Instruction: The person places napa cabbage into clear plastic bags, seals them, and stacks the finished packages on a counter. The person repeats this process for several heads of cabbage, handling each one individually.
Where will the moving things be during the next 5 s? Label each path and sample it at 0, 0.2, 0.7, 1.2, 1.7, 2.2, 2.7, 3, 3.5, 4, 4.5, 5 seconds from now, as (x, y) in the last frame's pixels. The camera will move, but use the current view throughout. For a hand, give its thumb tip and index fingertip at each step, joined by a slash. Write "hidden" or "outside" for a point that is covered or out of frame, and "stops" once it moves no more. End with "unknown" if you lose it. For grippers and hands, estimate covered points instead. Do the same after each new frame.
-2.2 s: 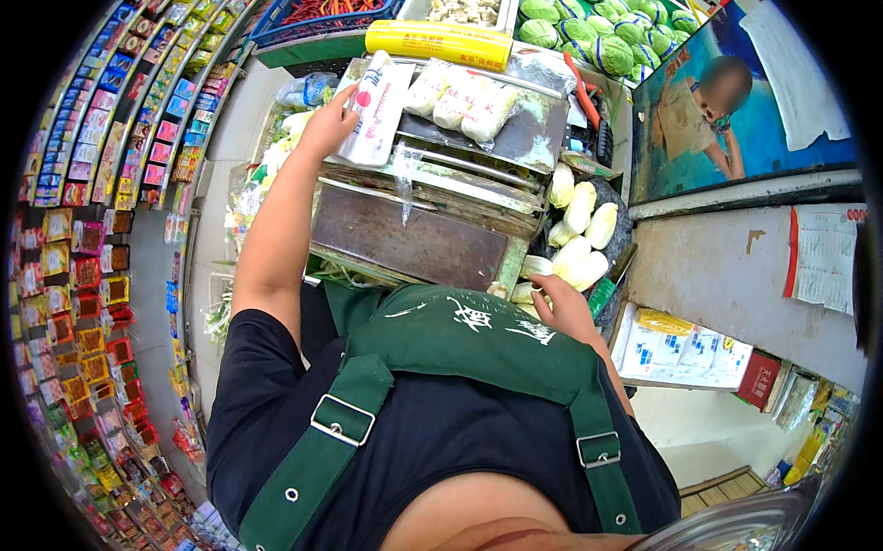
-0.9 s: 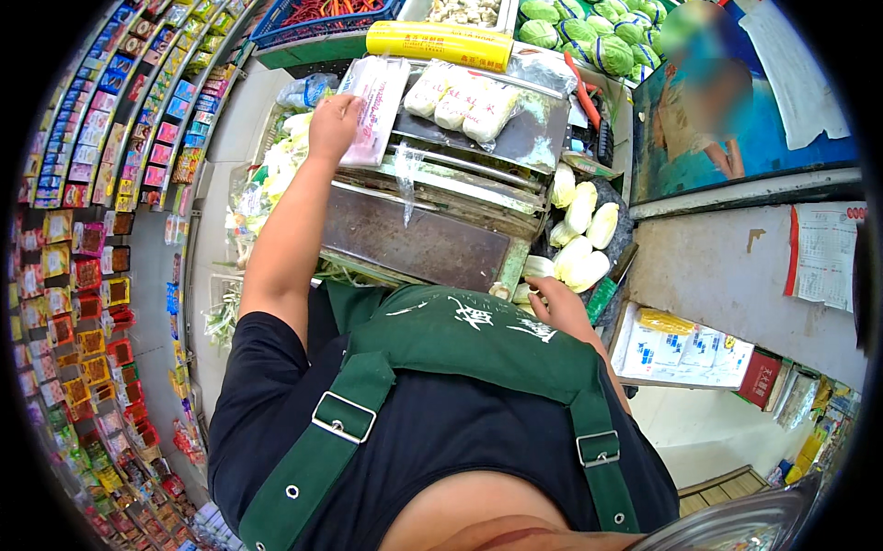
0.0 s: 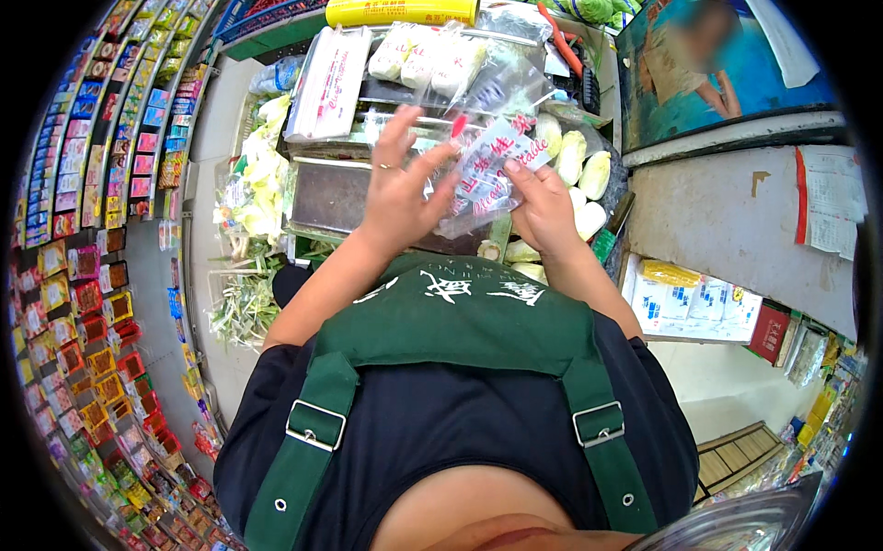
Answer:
clear printed plastic bag: (486, 138) (470, 171) (467, 143) (443, 159) (464, 137) (452, 159) (438, 171) (434, 178) (433, 181) (429, 178) (436, 151) (425, 152)
left hand: (456, 176)/(454, 150) (423, 159)/(407, 110) (454, 179)/(453, 188) (439, 183)/(458, 168) (460, 215)/(471, 191) (448, 193)/(454, 163) (464, 208)/(491, 187) (459, 213)/(471, 196) (445, 219)/(468, 203) (432, 198)/(443, 173) (449, 214)/(474, 177) (437, 204)/(469, 152)
right hand: (512, 163)/(494, 145) (530, 188)/(509, 168) (453, 197)/(468, 192) (473, 190)/(470, 195) (489, 183)/(473, 171) (475, 210)/(471, 208) (478, 216)/(470, 210) (475, 219)/(465, 212) (481, 214)/(481, 207) (496, 211)/(506, 190) (466, 205)/(464, 196) (445, 210)/(428, 187)

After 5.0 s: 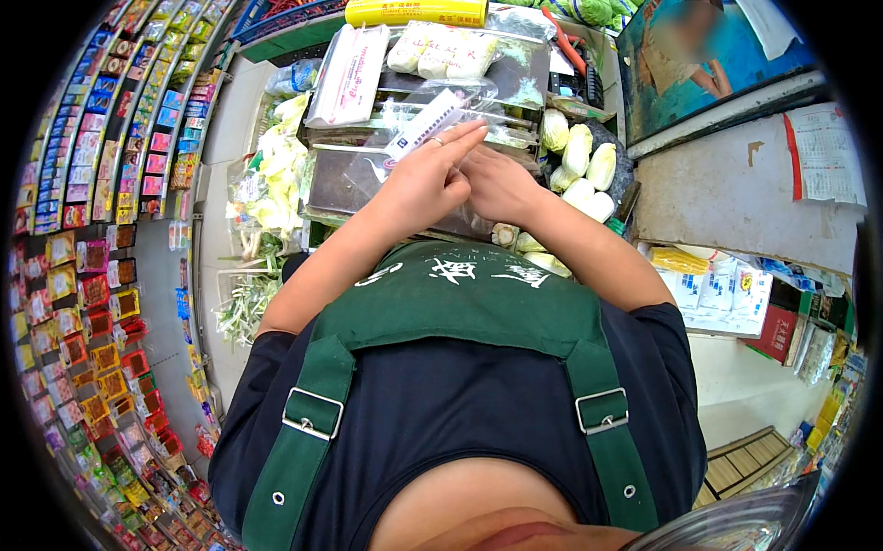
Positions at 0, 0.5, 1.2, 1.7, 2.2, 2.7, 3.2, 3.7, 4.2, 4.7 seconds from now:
clear printed plastic bag: (441, 131) (464, 151) (456, 164) (463, 154) (476, 144) (466, 153) (491, 133) (476, 139) (461, 140) (448, 105)
pale napa cabbage head: (597, 208) (597, 208) (597, 208) (597, 208) (597, 208) (597, 208) (592, 208) (606, 190) (490, 166) (482, 158)
left hand: (454, 177)/(483, 128) (478, 208)/(512, 164) (482, 217)/(517, 177) (464, 211)/(495, 163) (471, 215)/(510, 170) (423, 178)/(453, 145) (434, 127)/(458, 96) (441, 139)/(465, 106) (442, 153)/(472, 112) (457, 169)/(494, 126)
right hand: (459, 188)/(444, 166) (447, 182)/(435, 165) (413, 173)/(404, 158) (469, 181)/(465, 159) (460, 161)/(453, 131) (503, 192)/(498, 160) (575, 207)/(614, 206) (637, 198)/(592, 165) (493, 171)/(488, 141) (494, 134)/(466, 131)

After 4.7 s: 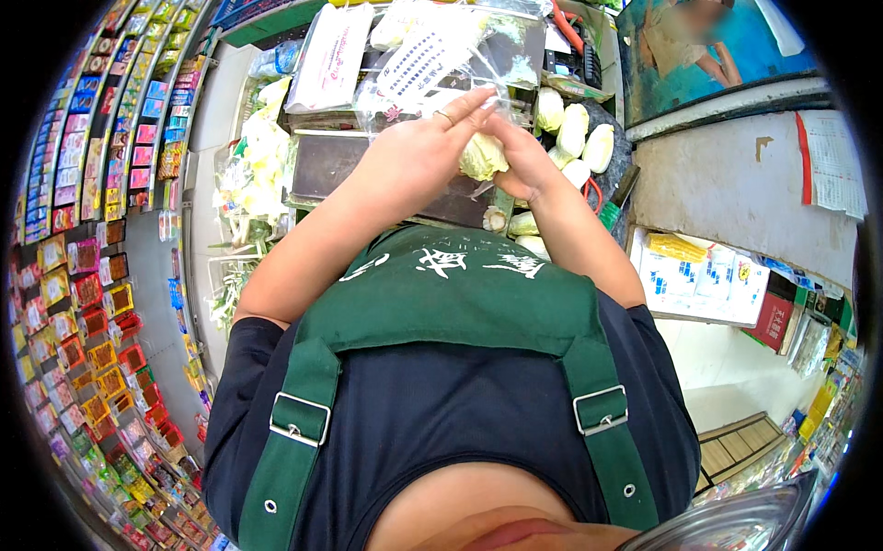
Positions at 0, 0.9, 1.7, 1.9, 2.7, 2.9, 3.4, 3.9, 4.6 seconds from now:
clear printed plastic bag: (435, 85) (455, 85) (432, 150) (430, 153) (442, 160) (441, 164) (438, 168) (429, 157) (441, 138)
pale napa cabbage head: (472, 142) (441, 109) (407, 174) (406, 177) (416, 190) (420, 197) (418, 198) (409, 191) (406, 155)
left hand: (445, 154)/(485, 108) (462, 159)/(509, 108) (466, 197)/(493, 145) (468, 196)/(497, 160) (438, 119)/(436, 111) (430, 118)/(426, 113) (385, 134)/(379, 134) (387, 121)/(391, 124) (433, 199)/(396, 199)
right hand: (485, 115)/(455, 112) (475, 89)/(438, 91) (418, 185)/(401, 152) (419, 201)/(397, 168) (419, 198)/(405, 169) (421, 203)/(405, 178) (427, 210)/(414, 176) (421, 207)/(414, 175) (412, 167)/(415, 136)

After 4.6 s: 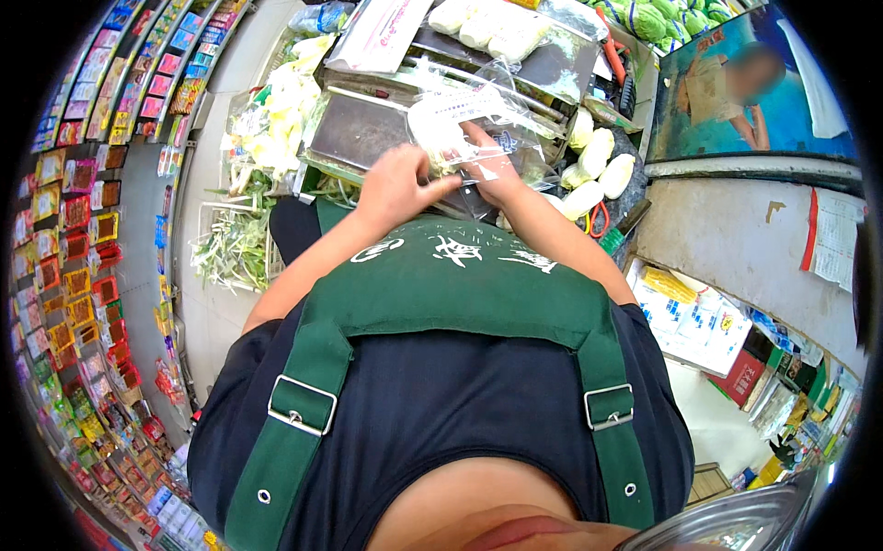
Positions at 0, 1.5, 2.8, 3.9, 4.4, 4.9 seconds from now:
clear printed plastic bag: (473, 127) (401, 153) (437, 136) (456, 132) (449, 144) (445, 139)
pale napa cabbage head: (436, 135) (380, 176) (405, 172) (437, 149) stops
pale napa cabbage head: (579, 128) (579, 128) (579, 128) (579, 128) (579, 124) (618, 156)
left hand: (454, 184)/(417, 175) (371, 116)/(380, 115) (411, 91)/(389, 81) (405, 57)/(401, 36) (407, 121)/(411, 99) (390, 121)/(391, 99)
right hand: (439, 148)/(447, 120) (395, 181)/(387, 153) (402, 170)/(397, 125) (610, 158)/(612, 150) (568, 139)/(572, 113) (653, 174)/(631, 148)

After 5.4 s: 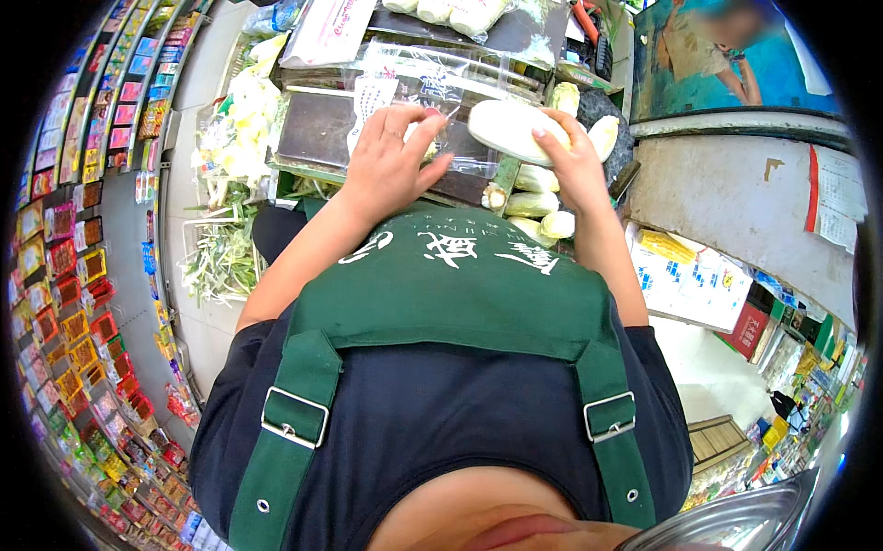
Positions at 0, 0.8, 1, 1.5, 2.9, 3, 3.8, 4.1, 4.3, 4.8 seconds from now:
clear printed plastic bag: (414, 117) (432, 135) (428, 137) (393, 158) (441, 144) (442, 143) (450, 137) stops
pale napa cabbage head: (414, 146) (408, 175) (400, 178) hidden (427, 179) (429, 183) (436, 174) stops
pale napa cabbage head: (517, 131) (469, 157) (475, 169) (470, 162) (492, 174) (495, 170) (495, 157) stops
left hand: (440, 158)/(447, 124) (388, 193)/(406, 161) (415, 188)/(413, 146) (433, 166)/(437, 136) (415, 165)/(401, 121) (416, 159)/(411, 129) (444, 98)/(441, 82) (494, 90)/(483, 82) (508, 88)/(492, 83) (499, 87)/(493, 84)
right hand: (536, 127)/(535, 114) (501, 140)/(487, 138) (509, 159)/(492, 156) (488, 163)/(484, 145) (523, 170)/(502, 156) (526, 168)/(509, 157) (511, 162)/(507, 136) stops

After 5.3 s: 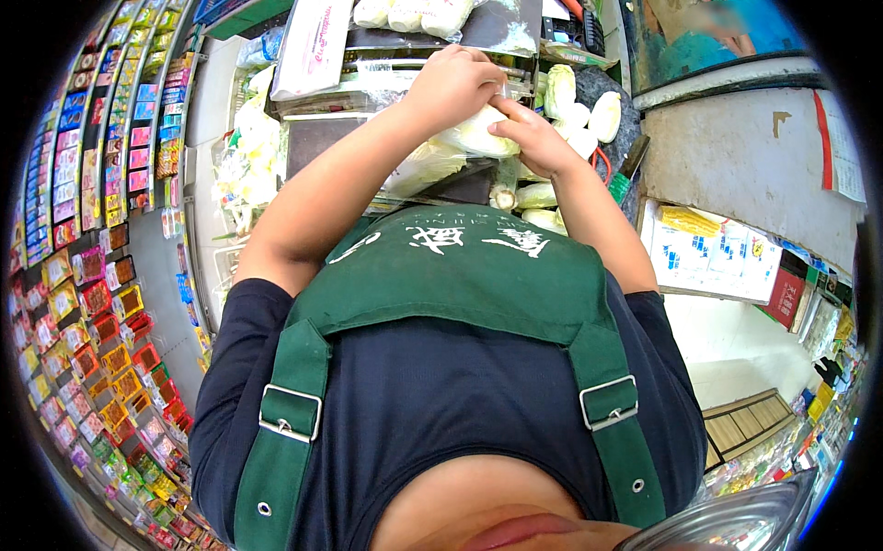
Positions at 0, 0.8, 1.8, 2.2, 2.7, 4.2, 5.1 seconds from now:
clear printed plastic bag: (435, 149) (429, 156) (424, 138) (421, 146) (410, 135) (407, 132) (409, 146)
pale napa cabbage head: (421, 169) (428, 195) (421, 178) (417, 181) (385, 163) (392, 158) (407, 170)
pale napa cabbage head: (479, 132) (470, 158) (446, 144) (441, 144) (422, 145) (423, 124) (410, 123)
left hand: (493, 89)/(496, 79) (425, 145)/(417, 126) (430, 140)/(420, 116) (403, 207)/(396, 167) (379, 155)/(382, 130) (423, 193)/(424, 178) (392, 153)/(387, 142)
right hand: (488, 127)/(476, 99) (495, 165)/(473, 134) (444, 131)/(436, 116) (444, 147)/(445, 122) (433, 187)/(444, 134) (450, 119)/(436, 104) (428, 139)/(426, 139)

